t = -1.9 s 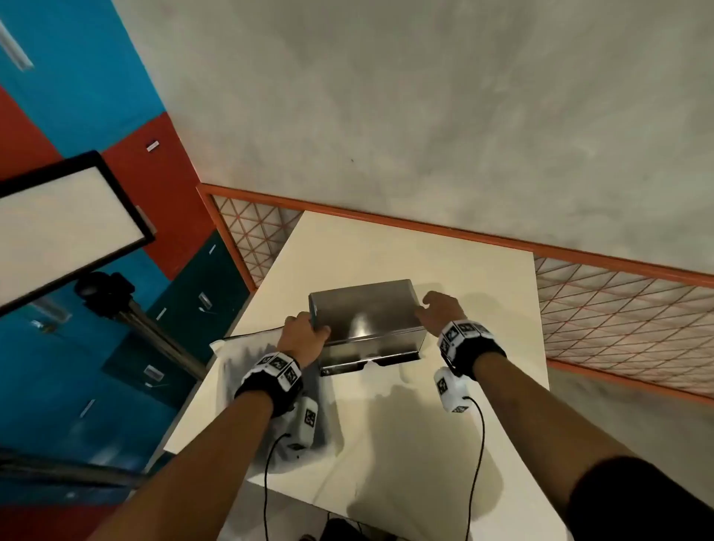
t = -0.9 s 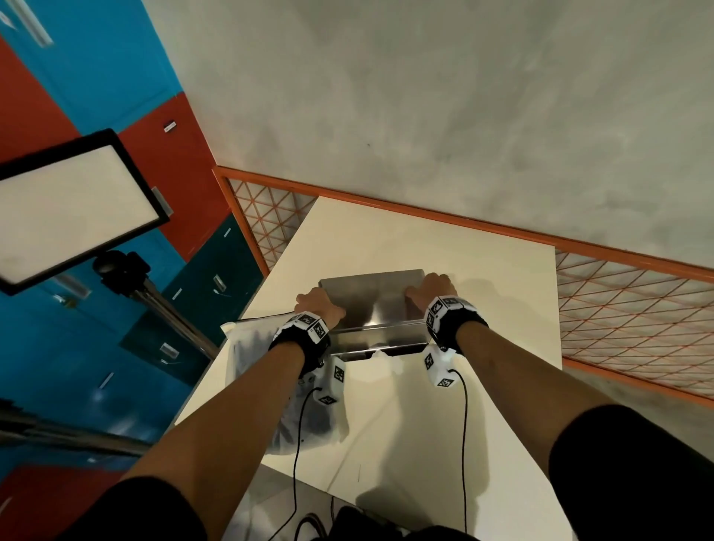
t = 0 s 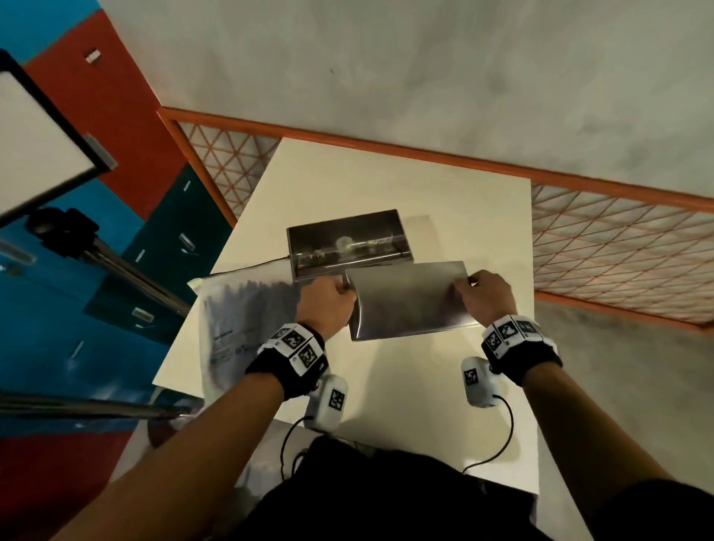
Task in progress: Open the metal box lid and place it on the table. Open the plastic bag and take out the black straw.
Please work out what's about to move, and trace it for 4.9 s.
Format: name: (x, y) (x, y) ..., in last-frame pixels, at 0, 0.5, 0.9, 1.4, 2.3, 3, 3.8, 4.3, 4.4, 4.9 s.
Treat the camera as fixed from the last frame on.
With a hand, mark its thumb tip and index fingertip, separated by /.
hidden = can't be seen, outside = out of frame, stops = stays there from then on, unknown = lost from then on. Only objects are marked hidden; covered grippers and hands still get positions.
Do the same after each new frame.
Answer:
metal box lid: (408, 299) (453, 383) (452, 405) (448, 409) (444, 415) (403, 418) stops
translucent plastic zip bag: (245, 326) (245, 326) (245, 326) (245, 326) (245, 326) (226, 331) (173, 338) (142, 322) (163, 317) (205, 343)
bundle of black straws: (250, 323) (250, 323) (250, 323) (250, 323) (250, 323) (253, 337) (233, 346) (238, 323) (251, 318) (278, 339)
left hand: (355, 292)/(352, 302) (396, 371)/(386, 370) (402, 392)/(390, 381) (407, 398)/(390, 381) (408, 401)/(398, 391) (227, 343)/(201, 345) (252, 349)/(244, 341) (252, 339)/(242, 307) (261, 327)/(245, 292) (279, 332)/(275, 307)
right hand: (457, 280)/(467, 287) (479, 363)/(492, 373) (481, 385)/(503, 385) (479, 396)/(509, 397) (490, 398)/(519, 402) (306, 333)/(323, 334) (245, 358)/(258, 332) (280, 344)/(271, 338) (291, 341)/(290, 338) (318, 311)/(325, 304)

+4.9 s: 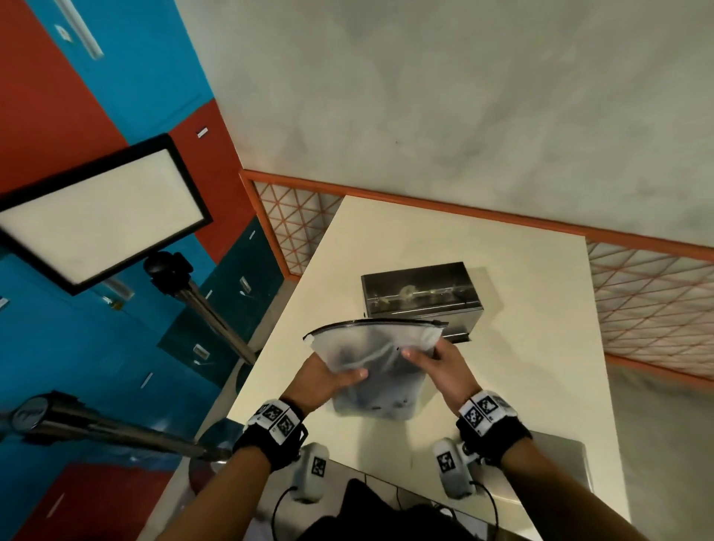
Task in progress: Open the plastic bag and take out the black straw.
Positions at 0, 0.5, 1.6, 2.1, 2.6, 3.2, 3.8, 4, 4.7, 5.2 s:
translucent plastic zip bag: (377, 366) (380, 361) (428, 370) (422, 369) (422, 364) (409, 354) (397, 364) (395, 364) (385, 369) (385, 368)
bundle of black straws: (378, 375) (382, 367) (429, 372) (423, 371) (424, 369) (411, 359) (397, 368) (396, 367) (385, 373) (384, 373)
left hand: (370, 370)/(360, 347) (349, 341)/(330, 330) (447, 309)/(449, 303) (449, 304)/(447, 300) (430, 304)/(431, 300) (392, 302)/(393, 301) (386, 304)/(388, 300) (380, 303)/(381, 301) (360, 311)/(363, 310) (334, 320)/(339, 321)
right hand: (403, 353)/(407, 346) (428, 330)/(424, 324) (461, 308)/(446, 306) (452, 306)/(438, 309) (459, 297)/(456, 315) (465, 294)/(452, 307) (411, 304)/(401, 303) (416, 307)/(405, 306) (380, 310)/(377, 316) (383, 313)/(382, 319)

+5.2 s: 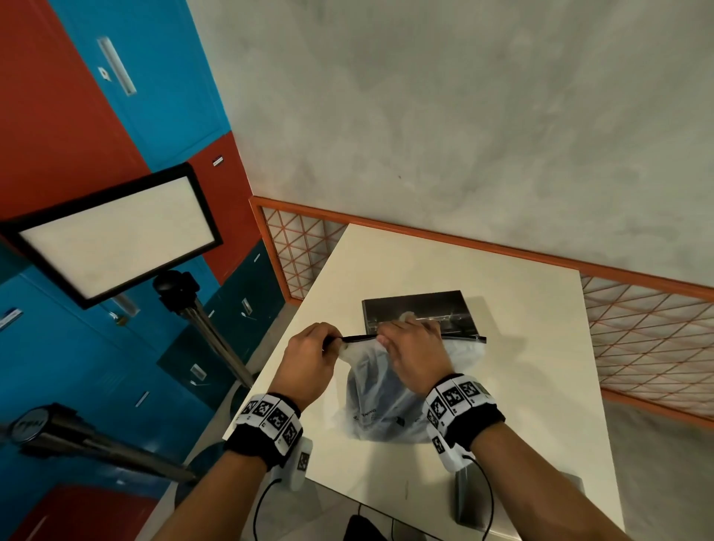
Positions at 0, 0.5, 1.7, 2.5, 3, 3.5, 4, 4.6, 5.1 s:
translucent plastic zip bag: (383, 389) (383, 389) (380, 388) (380, 388) (378, 396) (378, 404) (382, 400) stops
bundle of black straws: (382, 394) (382, 393) (386, 363) (377, 384) (377, 397) (374, 396) (380, 399) (383, 402) (383, 393)
left hand: (335, 342)/(340, 343) (331, 344)/(344, 337) (334, 334)/(335, 332) (330, 385)/(343, 367) (347, 351)/(354, 378) (354, 367)/(354, 386) (366, 361)/(364, 379) (380, 365)/(378, 379) (353, 356)/(347, 367)
right hand: (382, 336)/(381, 342) (383, 333)/(382, 339) (438, 351)/(431, 332) (426, 383)/(412, 375) (395, 357)/(391, 373) (399, 361)/(401, 379) (398, 360)/(395, 379) (405, 364)/(407, 384) (413, 360)/(420, 366)

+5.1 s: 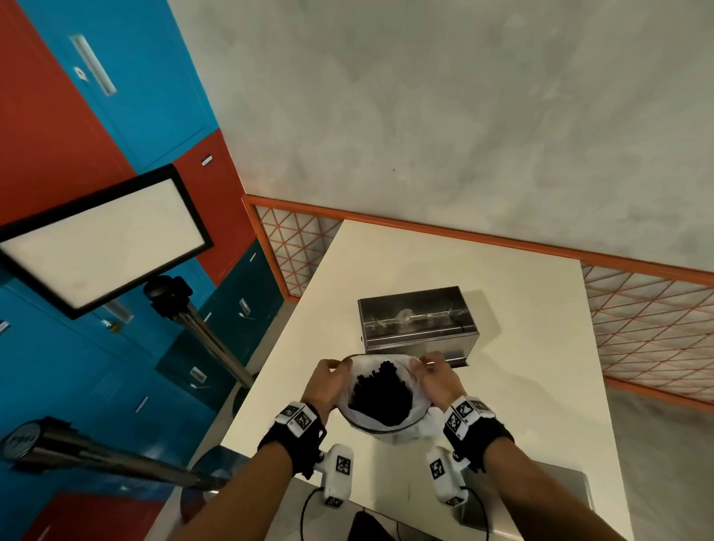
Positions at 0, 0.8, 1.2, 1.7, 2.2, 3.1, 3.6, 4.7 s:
translucent plastic zip bag: (384, 402) (380, 394) (374, 387) (377, 400) (369, 410) (353, 422) (354, 416) (349, 431)
bundle of black straws: (382, 395) (378, 363) (368, 363) (376, 367) (369, 398) (361, 398) (354, 378) (350, 385)
left hand: (349, 358)/(344, 369) (352, 389)/(332, 362) (369, 406)/(380, 391) (347, 397)/(333, 373) (336, 382)/(346, 378) (318, 380)/(332, 388) (322, 378)/(330, 382) (312, 415)/(315, 386)
right hand: (411, 361)/(419, 366) (420, 393)/(406, 366) (397, 394)/(388, 374) (406, 395)/(399, 370) (401, 376)/(394, 375) (390, 373)/(388, 373) (388, 381)/(387, 376) (396, 393)/(384, 377)

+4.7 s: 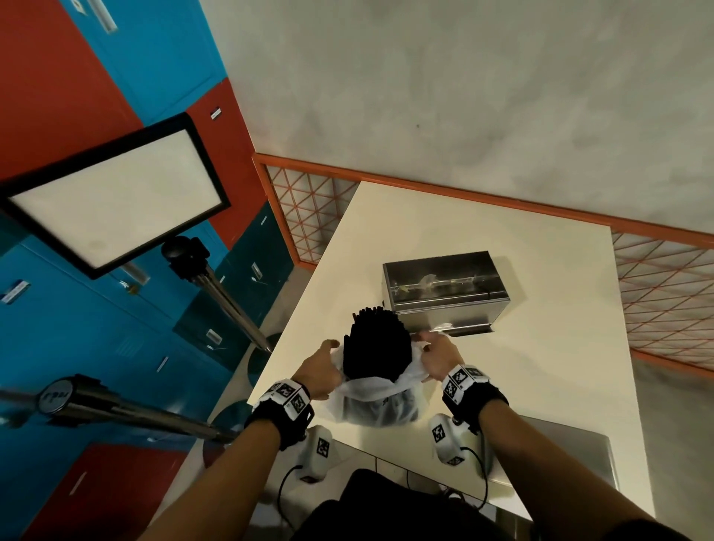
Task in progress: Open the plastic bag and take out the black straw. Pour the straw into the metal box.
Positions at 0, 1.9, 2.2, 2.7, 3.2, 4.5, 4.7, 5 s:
translucent plastic zip bag: (377, 393) (488, 321) (500, 270) (465, 273) (456, 280) (461, 268) stops
bundle of black straws: (377, 348) (466, 278) (460, 249) (423, 276) (431, 274) (452, 271) stops
left hand: (340, 377)/(341, 349) (444, 259)/(437, 258) (443, 229)/(441, 232) (405, 240)/(422, 252) (447, 300)/(425, 258) (449, 304)/(431, 277) (445, 305)/(421, 264) (435, 306)/(417, 269)
right hand: (424, 357)/(411, 341) (489, 305)/(496, 287) (494, 251)/(502, 237) (442, 254)/(438, 239) (439, 270)/(437, 262) (474, 243)/(476, 236) (476, 247)/(482, 240) (481, 227)/(471, 239)

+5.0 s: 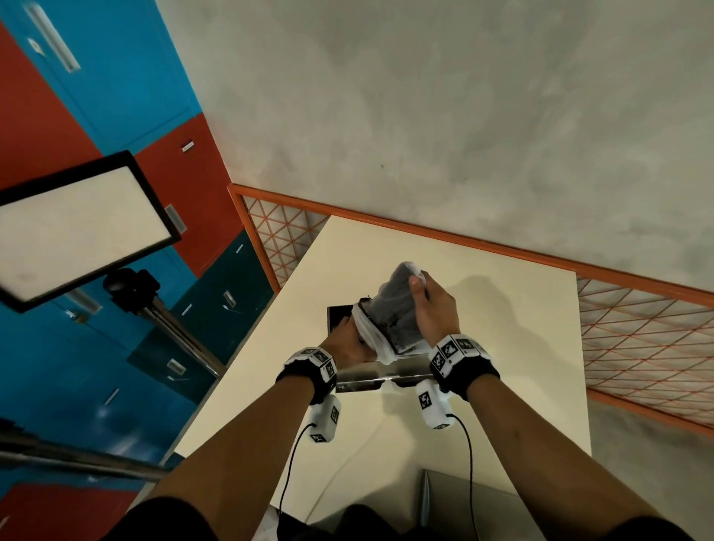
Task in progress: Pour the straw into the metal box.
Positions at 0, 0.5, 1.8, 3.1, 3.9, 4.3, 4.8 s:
translucent plastic zip bag: (393, 315) (399, 313) (380, 303) (380, 306) (387, 305) (379, 313) (381, 311)
bundle of black straws: (390, 319) (391, 324) (377, 320) (367, 328) stops
left hand: (381, 352)/(369, 311) (380, 349)/(363, 312) (376, 351)/(359, 318) (384, 353)/(350, 303) (389, 350)/(360, 316) (386, 351)/(356, 309) (389, 351)/(353, 310)
right hand: (414, 277)/(409, 287) (432, 284)/(433, 277) (402, 281)/(393, 282) (390, 288)/(398, 305) (396, 300)/(408, 291) (390, 309)/(396, 300) (395, 308)/(395, 297)

